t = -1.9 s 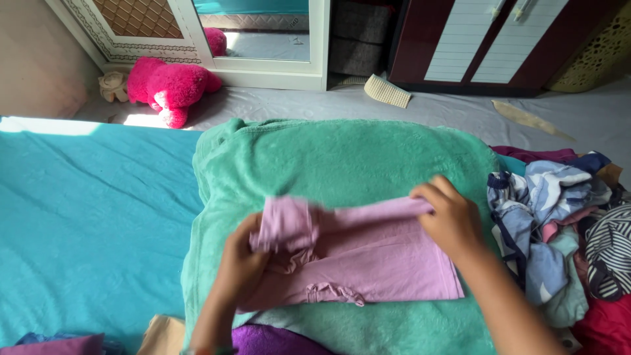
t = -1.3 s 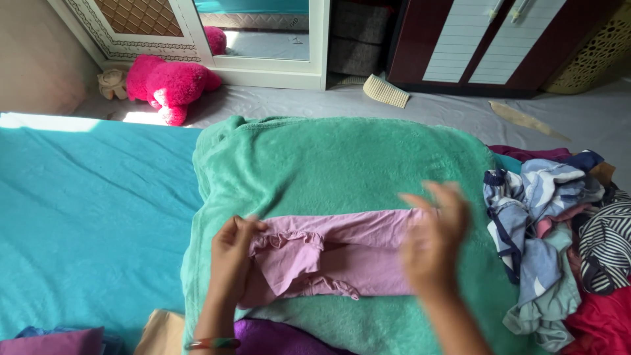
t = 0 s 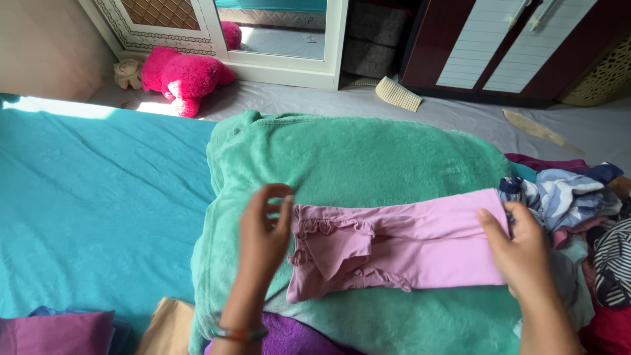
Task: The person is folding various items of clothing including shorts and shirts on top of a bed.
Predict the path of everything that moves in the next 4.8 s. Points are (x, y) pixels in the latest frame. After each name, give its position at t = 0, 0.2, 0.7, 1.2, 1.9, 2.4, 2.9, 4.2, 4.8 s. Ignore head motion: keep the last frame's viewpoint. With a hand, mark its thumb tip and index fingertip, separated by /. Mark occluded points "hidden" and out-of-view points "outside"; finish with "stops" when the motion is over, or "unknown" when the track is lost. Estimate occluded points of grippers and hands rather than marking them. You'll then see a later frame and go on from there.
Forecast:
light pink ruffled shirt: (396, 245) (349, 252) (337, 244) (332, 250) (280, 259) (88, 317) outside outside hidden
left hand: (293, 197)/(292, 192) (301, 201)/(334, 211) (309, 220)/(299, 215) (311, 235)/(308, 214) (235, 242)/(299, 225) (50, 314)/(95, 275) outside (313, 217)/(311, 185) (311, 222)/(309, 189)
right hand: (480, 211)/(487, 209) (372, 218)/(377, 207) (319, 265)/(319, 221) (314, 270)/(337, 210) (334, 284)/(316, 278) (261, 278)/(251, 236) (263, 256)/(265, 219) (256, 267)/(249, 234) (383, 260)/(411, 221)

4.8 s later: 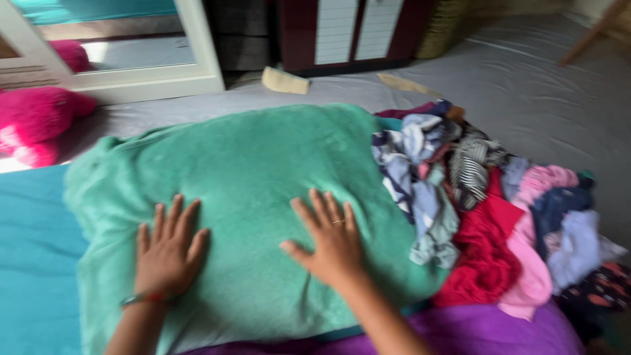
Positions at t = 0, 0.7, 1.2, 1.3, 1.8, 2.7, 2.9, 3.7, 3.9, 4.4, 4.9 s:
red shorts: (483, 256) (509, 235) (374, 259) (378, 258) (355, 231) (415, 103) (322, 180) (293, 222) (288, 211) (279, 216) (291, 207)
left hand: (204, 233)/(193, 200) (205, 241)/(192, 207) (388, 279)/(362, 252) (379, 274)/(351, 236) (289, 207)/(298, 202) (366, 101)/(327, 86) (239, 209)/(234, 188) (242, 222)/(244, 210) (231, 223)/(226, 205) (231, 234)/(203, 224) (323, 231)/(301, 179)
right hand: (283, 243)/(297, 198) (552, 233)/(550, 219) (395, 260)/(395, 180) (405, 254)/(404, 201) (434, 203)/(445, 201) (482, 162)/(485, 153) (308, 272)/(295, 259) (330, 165)/(340, 162) (331, 140)/(335, 142) (322, 173)/(341, 169) (332, 165)/(343, 162)

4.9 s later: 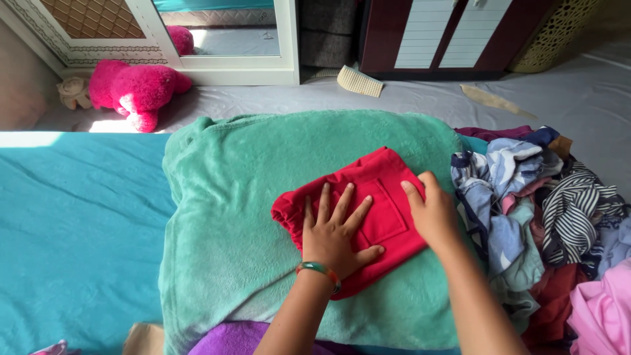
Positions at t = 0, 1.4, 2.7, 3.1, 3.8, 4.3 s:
red shorts: (355, 219) (316, 238) (386, 223) (424, 226) stops
white T-shirt with red sleeves: hidden hidden hidden hidden (624, 218) (610, 262)
left hand: (384, 251)/(370, 192) (316, 188)/(303, 186) (349, 172)/(352, 161) (377, 220)/(372, 183) (375, 217)/(370, 181) (382, 230)/(382, 214)
right hand: (405, 183)/(418, 182) (308, 264)/(310, 225) (396, 214)/(408, 189) (464, 221)/(476, 207) outside outside

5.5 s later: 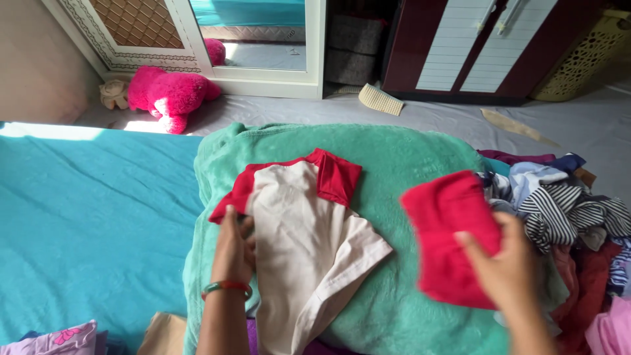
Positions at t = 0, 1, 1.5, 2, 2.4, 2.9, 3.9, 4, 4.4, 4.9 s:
red shorts: (456, 239) (502, 240) stops
white T-shirt with red sleeves: (301, 242) (355, 207) (365, 139) (359, 191) (356, 191) (357, 190) (357, 190) (357, 190) (354, 191) (348, 192)
left hand: (230, 207)/(250, 215) (174, 162)/(195, 157) (216, 181)/(187, 155) (281, 240)/(282, 242) (260, 233)/(253, 234) (271, 264)/(264, 254) (262, 274)/(256, 257) (264, 280)/(258, 257) (282, 280)/(274, 269) (245, 276)/(237, 258)
right hand: (461, 234)/(492, 218) (508, 198)/(470, 191) (512, 126)/(495, 110) (292, 252)/(294, 239) (298, 278)/(304, 272) (307, 248)/(310, 246) (321, 233)/(320, 231) (314, 246)/(313, 238) (285, 275)/(281, 248) (352, 271)/(356, 253)

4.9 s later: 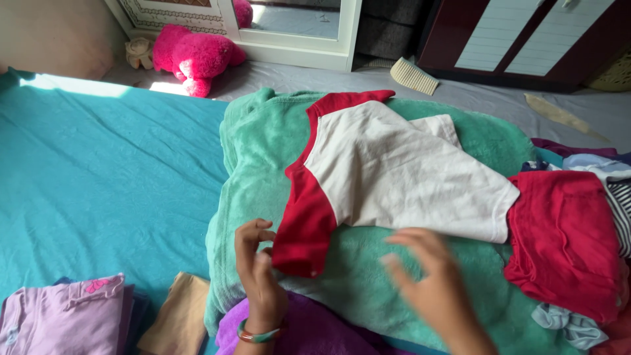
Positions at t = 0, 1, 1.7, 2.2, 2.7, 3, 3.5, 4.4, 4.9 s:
white T-shirt with red sleeves: (389, 176) (349, 182) (393, 229) (419, 83) (367, 204) (365, 218) (383, 223) (373, 216) (370, 213)
left hand: (276, 253)/(269, 234) (246, 203)/(256, 195) (199, 194)/(182, 136) (208, 30)/outside (268, 213)/(252, 208) (259, 227)/(242, 222) (321, 146)/(301, 165) (276, 109)/(262, 95) (283, 142)/(272, 150)
right hand: (385, 259)/(391, 241) (470, 205)/(482, 178) outside outside/(626, 157) (474, 248)/(485, 234) (487, 274)/(495, 255) (465, 166)/(483, 160) (463, 148)/(476, 138) (456, 145)/(469, 150)

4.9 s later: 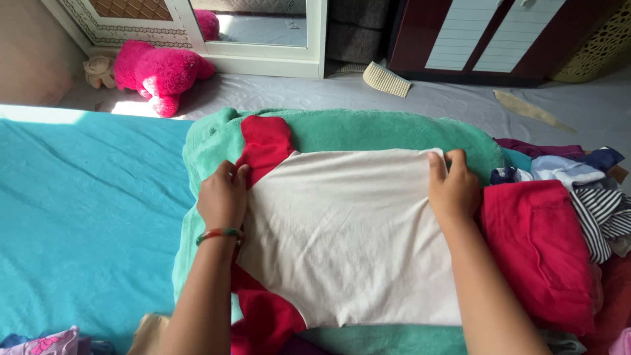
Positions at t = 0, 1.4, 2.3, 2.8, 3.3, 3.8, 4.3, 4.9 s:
white T-shirt with red sleeves: (345, 237) (349, 240) (342, 207) (341, 216) (343, 240) (341, 236) stops
left hand: (246, 166)/(235, 175) (325, 247)/(322, 198) (232, 214)/(238, 220) (221, 256)/(214, 226) (259, 289)/(252, 261) (200, 237)/(260, 258) (235, 252)/(220, 263) (238, 193)/(223, 197)
right hand: (430, 156)/(444, 159) (365, 251)/(389, 209) (459, 212)/(455, 203) (456, 265)/(448, 239) (342, 235)/(343, 224) (290, 288)/(266, 282) (339, 304)/(350, 249) (376, 218)/(386, 182)

